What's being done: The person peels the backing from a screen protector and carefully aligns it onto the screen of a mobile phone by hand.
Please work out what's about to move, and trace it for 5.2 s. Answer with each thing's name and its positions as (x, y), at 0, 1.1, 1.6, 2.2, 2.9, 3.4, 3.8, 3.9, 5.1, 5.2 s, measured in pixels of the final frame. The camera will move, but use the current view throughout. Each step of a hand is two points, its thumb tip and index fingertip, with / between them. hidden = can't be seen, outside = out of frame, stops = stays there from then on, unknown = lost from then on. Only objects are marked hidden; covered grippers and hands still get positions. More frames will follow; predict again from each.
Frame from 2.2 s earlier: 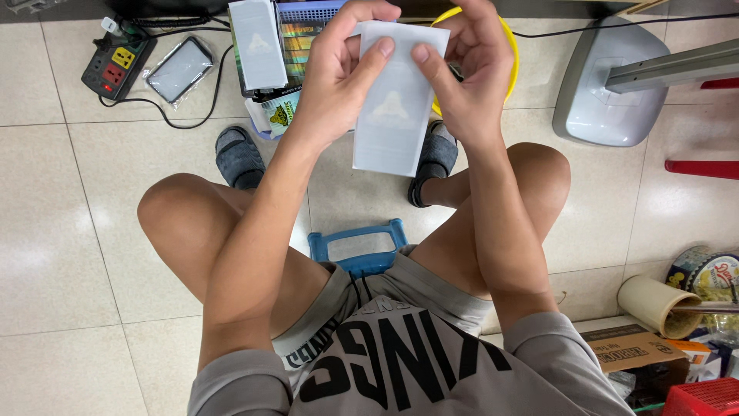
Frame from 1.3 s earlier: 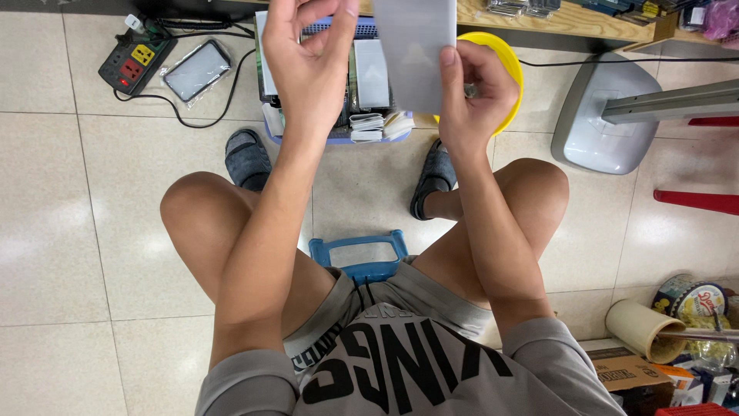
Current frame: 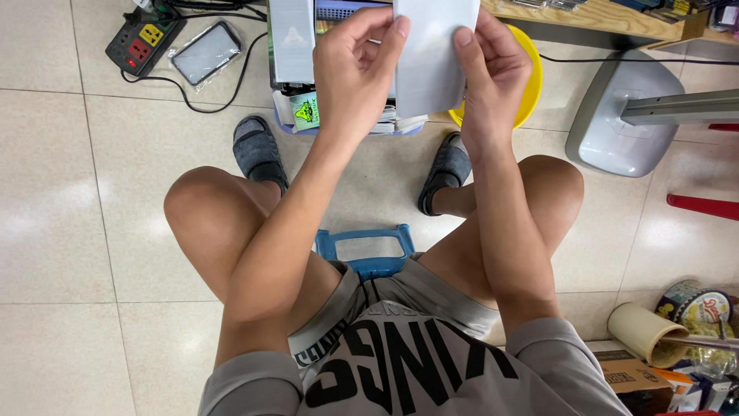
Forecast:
white paper sleeve with faint logo: (433, 42) (391, 61) (387, 55) stops
white paper sleeve with faint logo: (292, 37) (292, 37) (292, 37) (282, 29) (304, 34) outside outside (454, 6) (499, 94) (505, 106)
left hand: (405, 22)/(410, 23) (488, 137)/(487, 131) (495, 143)/(490, 139) (496, 139)/(493, 132) (500, 144)/(495, 138) (481, 68)/(483, 59) outside outside (479, 80)/(480, 71) (485, 90)/(484, 82)
right hand: (461, 34)/(465, 7) (380, 86)/(403, 65) (375, 78)/(397, 57) (289, 57)/(321, 59) (314, 62)/(342, 75) outside (469, 53)/(461, 59) (456, 82)/(449, 78) (547, 27)/(518, 29) (533, 31)/(522, 53)

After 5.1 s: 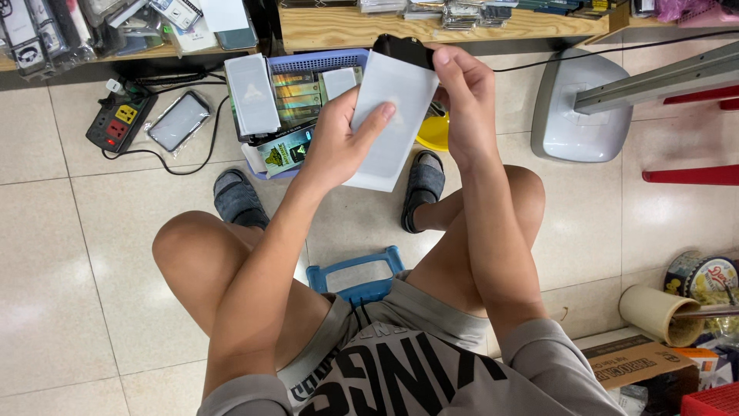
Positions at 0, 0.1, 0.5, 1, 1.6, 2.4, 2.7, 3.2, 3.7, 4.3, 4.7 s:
white paper sleeve with faint logo: (389, 119) (392, 128) (405, 147) (394, 141) (362, 102) (371, 90) (362, 88) (337, 75) (319, 61) (328, 62) (336, 65)
black screen protector with gold logo: (403, 50) (405, 58) (440, 77) (447, 46) (413, 78) (412, 78) (403, 85) (375, 106) (365, 126) stops
left hand: (391, 107)/(396, 99) (399, 114)/(403, 107) (409, 136)/(413, 131) (401, 126)/(406, 120) (367, 83)/(324, 36) (411, 152)/(392, 63) (405, 134)/(383, 59) (374, 89)/(348, 34) (338, 54)/(345, 41) (332, 56)/(343, 53) (341, 62)/(342, 42)
right hand: (438, 54)/(420, 59) (431, 58)/(428, 77) (488, 25)/(475, 54) (458, 46)/(452, 42) (424, 68)/(429, 36) (423, 69)/(427, 37) (411, 75)/(412, 41) (382, 102)/(377, 68) (367, 118)/(359, 81) (369, 120)/(366, 80) (371, 116)/(364, 90)

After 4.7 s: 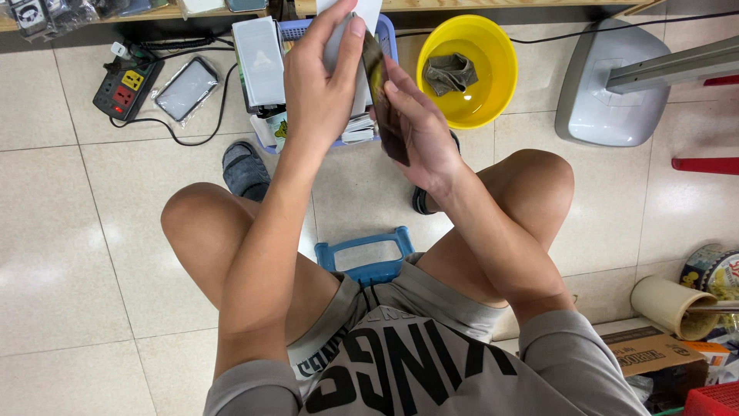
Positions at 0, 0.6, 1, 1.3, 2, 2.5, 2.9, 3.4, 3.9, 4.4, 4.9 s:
white paper sleeve with faint logo: (350, 29) (363, 18) (365, 29) (350, 25) (327, 18) (342, 21) (340, 23) (356, 53) (363, 131) (409, 64) (409, 58)
black screen protector with gold logo: (383, 95) (386, 88) (380, 99) (374, 92) (368, 84) (378, 76) (374, 74) (387, 70) (386, 58) (382, 64) (379, 67)
left hand: (356, 24)/(358, 1) (367, 89)/(378, 1) (379, 69)/(373, 13) (389, 70)/(362, 9) (367, 78)/(340, 10) (373, 98)/(356, 23) (379, 74)/(351, 22) (366, 64)/(370, 24) (352, 40)/(371, 25) (367, 45)/(378, 57) (366, 50)/(380, 69)
right hand: (387, 88)/(380, 58) (396, 68)/(391, 75) (387, 86)/(386, 52) (400, 74)/(391, 41) (389, 125)/(405, 127) (401, 106)/(418, 128) (389, 109)/(413, 127) (391, 99)/(385, 108) (380, 105)/(383, 110) (380, 132)/(380, 104) (368, 127)/(383, 132)

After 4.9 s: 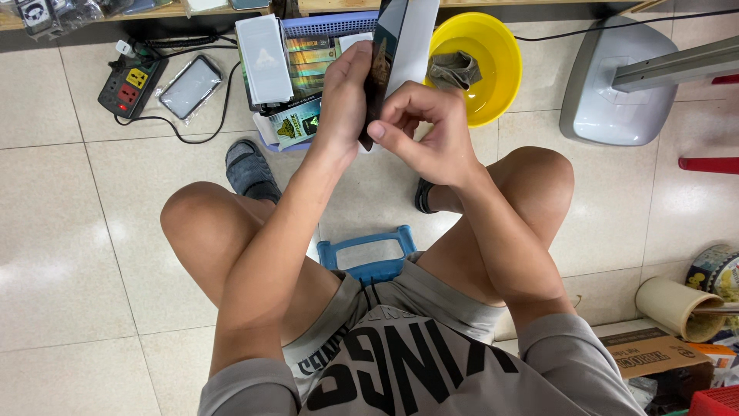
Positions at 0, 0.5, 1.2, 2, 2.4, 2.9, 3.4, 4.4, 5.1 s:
white paper sleeve with faint logo: (412, 55) (433, 54) (420, 136) (395, 34) (410, 35) (413, 38) (394, 140) (419, 129) (428, 131)
black screen protector with gold logo: (382, 65) (397, 75) (419, 96) (412, 88) (419, 91) (425, 91) (412, 57) (444, 32) (432, 37)
left hand: (369, 47)/(383, 66) (380, 50)/(390, 75) (404, 69)/(424, 72) (387, 61)/(393, 56) (398, 72)/(403, 64) (400, 74)/(403, 68) (369, 43)/(389, 57) (423, 114)/(424, 69) (423, 124)/(421, 83)
right hand: (370, 125)/(386, 130) (402, 89)/(404, 118) (472, 51)/(453, 107) (474, 52)/(481, 92) (468, 36)/(458, 96) (463, 30)/(471, 84) (427, 52)/(424, 55) (477, 18)/(469, 38) (436, 40)/outside

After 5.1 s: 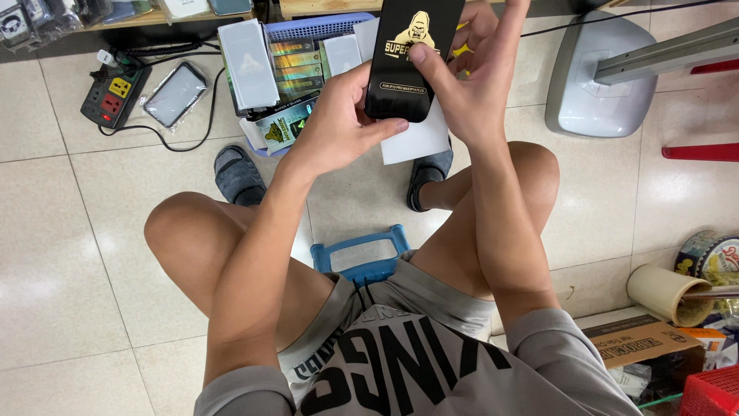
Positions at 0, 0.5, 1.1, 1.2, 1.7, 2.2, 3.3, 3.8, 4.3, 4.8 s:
white paper sleeve with faint logo: (413, 133) (406, 139) (413, 145) (414, 146) (415, 148) (418, 149) (415, 148) (418, 153) (415, 158) (409, 141)
black screen protector with gold logo: (412, 40) (422, 56) (428, 67) (429, 66) (434, 68) (434, 71) (423, 62) (438, 79) (443, 87) (414, 50)
left hand: (408, 126)/(404, 86) (401, 130)/(403, 92) (404, 138)/(408, 108) (405, 138)/(409, 108) (405, 140)/(408, 115) (408, 140)/(414, 111) (412, 138)/(409, 110) (410, 144)/(408, 120) (407, 149)/(405, 129) (407, 129)/(409, 93)
right hand: (417, 43)/outside (403, 75)/outside (478, 14)/(484, 10) (487, 11)/(486, 15) outside/(501, 41) (485, 5)/(477, 15) (367, 106)/outside (426, 37)/(480, 14) (473, 8)/(475, 16) (437, 32)/(460, 7)

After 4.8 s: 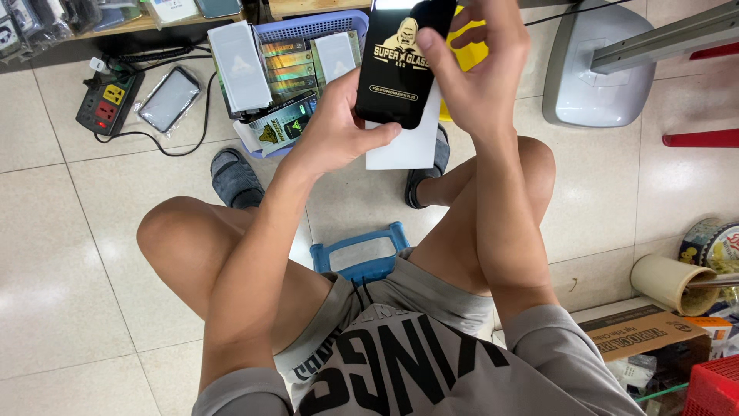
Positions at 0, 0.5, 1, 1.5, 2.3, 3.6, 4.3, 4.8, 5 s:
white paper sleeve with faint logo: (402, 139) (401, 131) (382, 110) (370, 64) (395, 129) (388, 129) (398, 142) (403, 147) (403, 149)
black screen protector with gold logo: (403, 46) (395, 37) (403, 25) (419, 47) (401, 48) (386, 52) (402, 66) (420, 66) (417, 68)
left hand: (400, 126)/(400, 90) (389, 110)/(398, 81) (393, 96)/(373, 100) (382, 99)/(387, 60) (404, 98)/(400, 57) (388, 97)/(360, 9) (393, 115)/(380, 47) (404, 120)/(389, 39) (402, 122)/(394, 39)
right hand: (425, 27)/outside (425, 27)/(418, 36) (417, 22)/(448, 10) (422, 26)/outside (435, 10)/(421, 13) (404, 54)/(470, 0) (422, 37)/(481, 14) outside/(485, 14) (463, 8)/(486, 17)

